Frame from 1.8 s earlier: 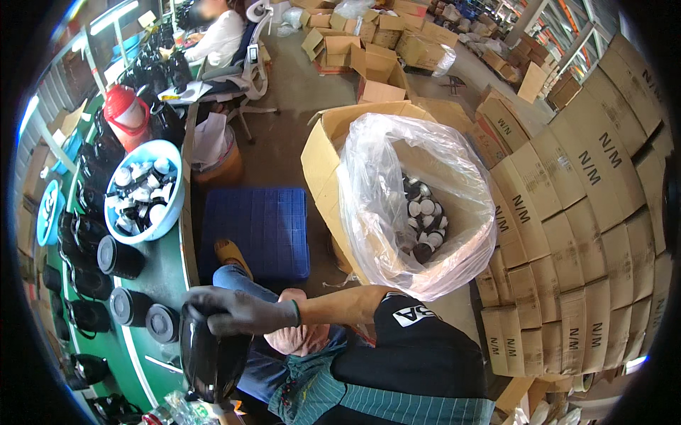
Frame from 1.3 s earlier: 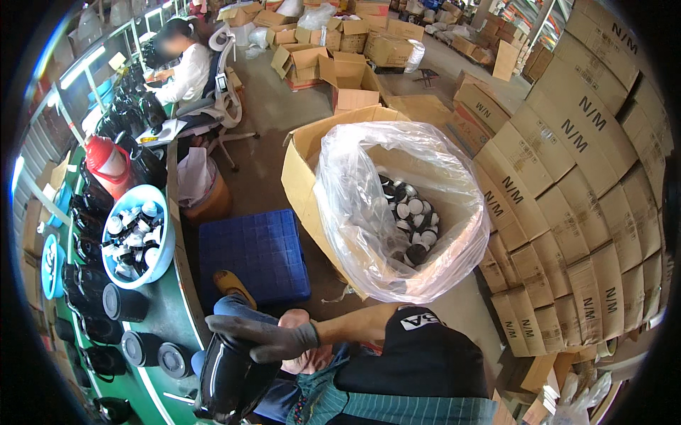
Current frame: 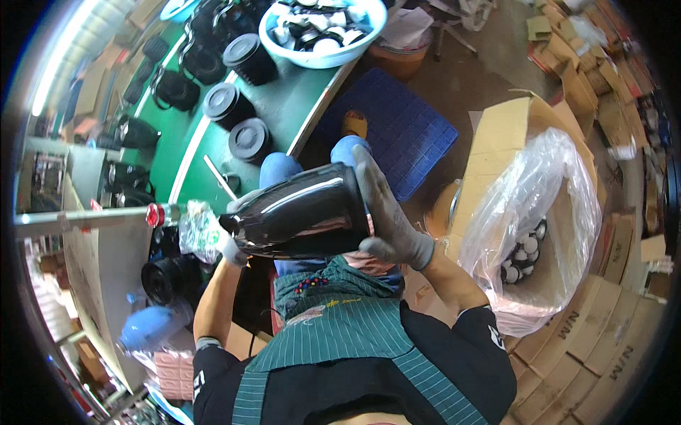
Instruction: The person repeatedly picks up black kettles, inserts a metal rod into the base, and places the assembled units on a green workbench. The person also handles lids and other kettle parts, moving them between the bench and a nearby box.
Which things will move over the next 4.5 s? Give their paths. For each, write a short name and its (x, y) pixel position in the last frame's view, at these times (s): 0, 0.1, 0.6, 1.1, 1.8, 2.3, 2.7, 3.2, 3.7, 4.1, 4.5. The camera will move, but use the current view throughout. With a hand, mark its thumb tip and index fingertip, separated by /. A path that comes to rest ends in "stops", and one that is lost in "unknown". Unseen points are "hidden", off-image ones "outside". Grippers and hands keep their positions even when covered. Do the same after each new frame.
glossy black kettle: (298, 212) (301, 218) (332, 223) (323, 241) (318, 254) (318, 254) (318, 254) (318, 254) (319, 250) (301, 190) (270, 189)
metal T-handle socket wrench: (222, 178) (222, 178) (222, 178) (237, 171) (307, 210) (296, 224) (308, 232) (236, 184) (228, 177) stops
round black base cap: (362, 202) (356, 203) (330, 189) (315, 216) (314, 232) (307, 245) (310, 241) (307, 238) (312, 234) hidden hidden
left hand: (259, 205)/(258, 189) (264, 214)/(265, 198) (290, 255)/(291, 230) (231, 199)/(225, 181) (321, 237)/(303, 212) (291, 175)/(306, 210) (371, 180)/(370, 201) (220, 201)/(240, 210) (234, 188)/(227, 191) (254, 234)/(228, 219) (264, 256)/(232, 236)
right hand: (369, 240)/(355, 160) (359, 225)/(349, 158) (331, 202)/(329, 173) (349, 179)/(329, 169) (299, 175)/(283, 173) (334, 282)/(343, 273) (278, 307)/(291, 293) (340, 223)/(342, 184) (320, 259)/(319, 212) (344, 175)/(330, 155) (314, 172)/(293, 171)

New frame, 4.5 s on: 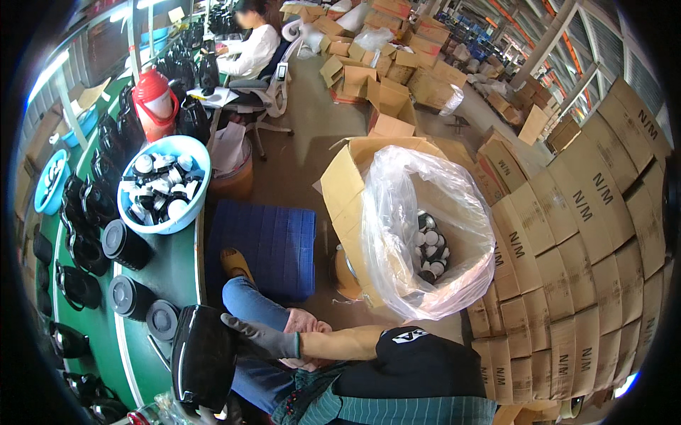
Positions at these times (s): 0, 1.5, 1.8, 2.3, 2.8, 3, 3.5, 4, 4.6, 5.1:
glossy black kettle: (204, 356) (85, 291) stops
glossy black kettle: (69, 342) (78, 357) (96, 368) (205, 380) (213, 410) (215, 411) (217, 399) (232, 380) (227, 373) (244, 376)
round black base cap: (163, 320) (163, 320) (163, 320) (163, 320) (163, 320) (160, 324) (195, 363) (236, 353) (243, 331) (263, 335)
left hand: (243, 408)/(208, 407) (85, 366)/(77, 362) (112, 393)/(104, 383) outside/(167, 417) (212, 423)/(204, 409) (215, 419)/(205, 405) (224, 405)/(211, 390) (241, 400)/(226, 380) (212, 394)/(186, 380) (222, 399)/(199, 382)
right hand: (225, 322)/(210, 331) (233, 354)/(233, 370) (197, 371)/(178, 361) (230, 374)/(212, 359) (217, 386)/(206, 388) (171, 342)/(146, 305) (216, 379)/(171, 353) (270, 384)/(208, 348) (248, 322)/(230, 315) (228, 319)/(229, 342)

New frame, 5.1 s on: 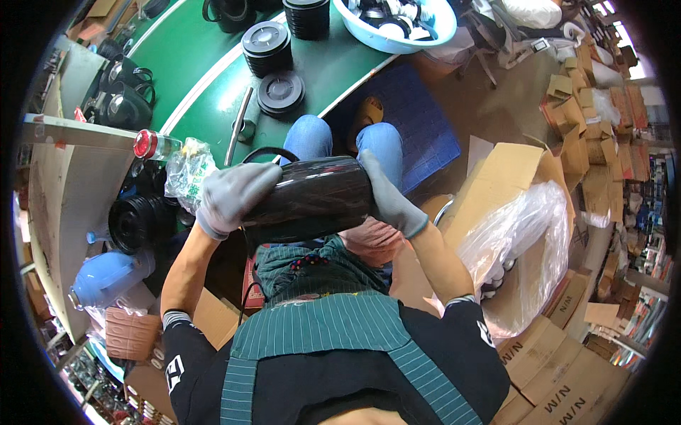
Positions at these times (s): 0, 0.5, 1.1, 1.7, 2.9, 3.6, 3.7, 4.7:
glossy black kettle: (306, 200) (307, 192) (341, 189) (326, 231) (330, 236) stops
metal T-handle socket wrench: (239, 126) (239, 126) (239, 126) (243, 119) (331, 204) (334, 206) (333, 205) (337, 189)
round black base cap: (367, 191) (374, 179) (375, 142) (328, 205) (334, 222) (323, 213) (321, 211) (347, 220)
left hand: (268, 196)/(272, 164) (267, 182)/(270, 151) (305, 217)/(298, 183) (240, 137)/(233, 118) (317, 198)/(308, 163) (417, 165)/(414, 198) (415, 162)/(416, 191) (337, 207)/(317, 215)
right hand: (366, 150)/(332, 163) (376, 155)/(356, 147) (387, 149)/(364, 135) (322, 233)/(345, 164) (366, 162)/(336, 170) (288, 280)/(295, 270) (289, 280)/(292, 271) (392, 113)/(341, 104)

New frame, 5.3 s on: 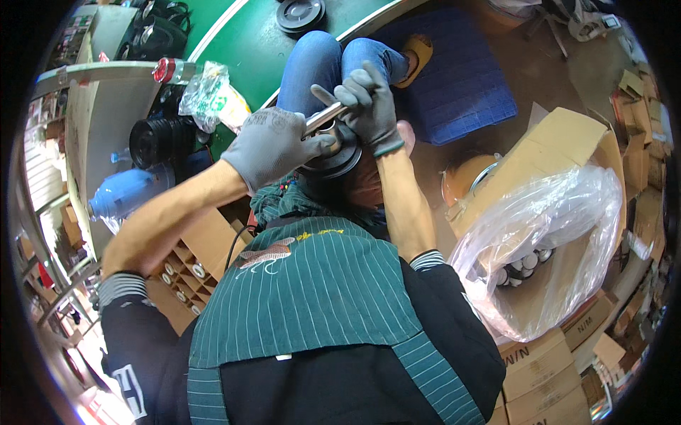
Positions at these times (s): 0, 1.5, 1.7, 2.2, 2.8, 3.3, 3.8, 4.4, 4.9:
glossy black kettle: (330, 170) (338, 176) (328, 190) (267, 43) (182, 4) outside outside stops
glossy black kettle: (158, 40) (158, 40) (158, 40) (158, 40) (158, 40) (158, 40) (164, 30) (224, 12) (273, 95)
metal T-handle socket wrench: (321, 121) (258, 51) (263, 48) (255, 42) stops
round black base cap: (332, 149) (329, 163) (315, 184) (263, 83) (228, 8) hidden hidden hidden hidden
left hand: (330, 145)/(288, 142) (266, 60)/(261, 72) (270, 61)/(260, 71) (261, 107)/(220, 76) (200, 31)/(181, 28) outside (161, 33)/(161, 28) (217, 57)/(215, 33) (259, 132)/(257, 107)
right hand: (368, 62)/(372, 89) (324, 218)/(344, 147) (319, 236)/(328, 166) (359, 31)/(329, 36) outside (380, 60)/(381, 47) (383, 64)/(382, 52) (249, 51)/(226, 18) (282, 127)/(290, 95)

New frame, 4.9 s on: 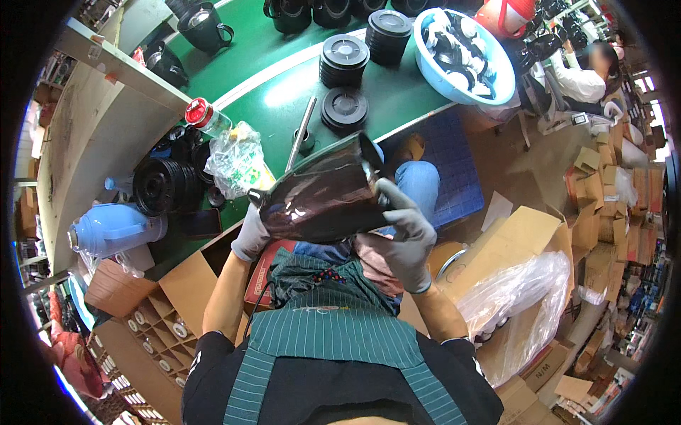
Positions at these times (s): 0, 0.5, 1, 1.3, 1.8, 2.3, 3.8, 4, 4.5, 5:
glossy black kettle: (322, 194) (284, 199) (295, 198) (315, 199) (339, 213) (357, 200) (352, 200) (351, 207) (382, 224) (368, 242)
round black base cap: (345, 107) (345, 107) (343, 137) (367, 191) (402, 221) (423, 207) (423, 210) (436, 225) (433, 192) (387, 221)
left hand: (287, 218)/(283, 190) (270, 205)/(282, 191) (276, 200)/(289, 187) (291, 201)/(309, 190) (319, 215)/(338, 204) (315, 184)/(327, 157) (306, 175)/(321, 165) (283, 163)/(317, 171) (337, 243)/(352, 216) (291, 134)/(285, 121)
right hand: (355, 240)/(374, 218) (341, 125)/(355, 99) (338, 172)/(344, 112) (358, 245)/(363, 168) (380, 272)/(406, 207) (435, 204)/(404, 190) (430, 208)/(415, 179) (443, 246)/(449, 179) (424, 209)/(415, 183) (417, 223)/(403, 175)

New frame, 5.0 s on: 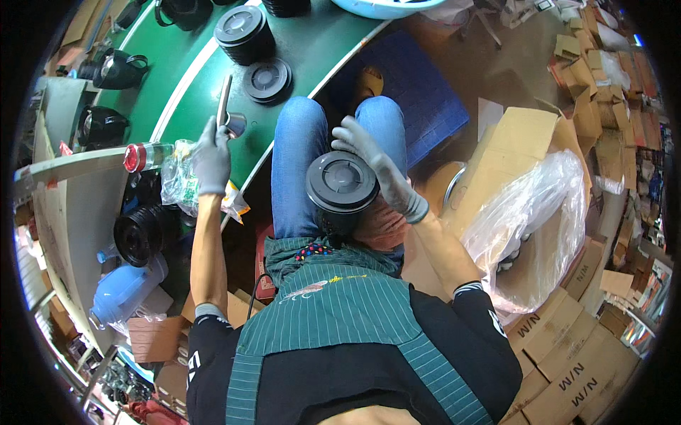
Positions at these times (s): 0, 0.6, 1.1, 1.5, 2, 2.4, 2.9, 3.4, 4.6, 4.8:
glossy black kettle: (340, 204) (335, 224) stops
metal T-handle socket wrench: (226, 115) (347, 170) (324, 178) (331, 198) (343, 193) (348, 196) (341, 218) hidden (328, 201) (331, 204)
round black base cap: (343, 180) (340, 193) (339, 202) (332, 214) (329, 214) (325, 204) (321, 208) (357, 206) (330, 220) (331, 221)
left hand: (224, 127)/(216, 116) (361, 211)/(333, 167) (339, 210)/(312, 175) (301, 148)/(319, 151) (362, 135)/(359, 152) (410, 155)/(410, 160) (286, 92)/(288, 77) (332, 189)/(324, 195) (313, 221)/(298, 203) (311, 221)/(304, 189)
right hand: (373, 173)/(347, 122) (350, 111)/(325, 107) (310, 123)/(283, 126) (403, 172)/(392, 196) (354, 285)/(376, 272) (304, 277)/(310, 264) (368, 104)/(310, 107) (355, 85)/(306, 85) (393, 157)/(393, 188) (405, 193)/(401, 223)

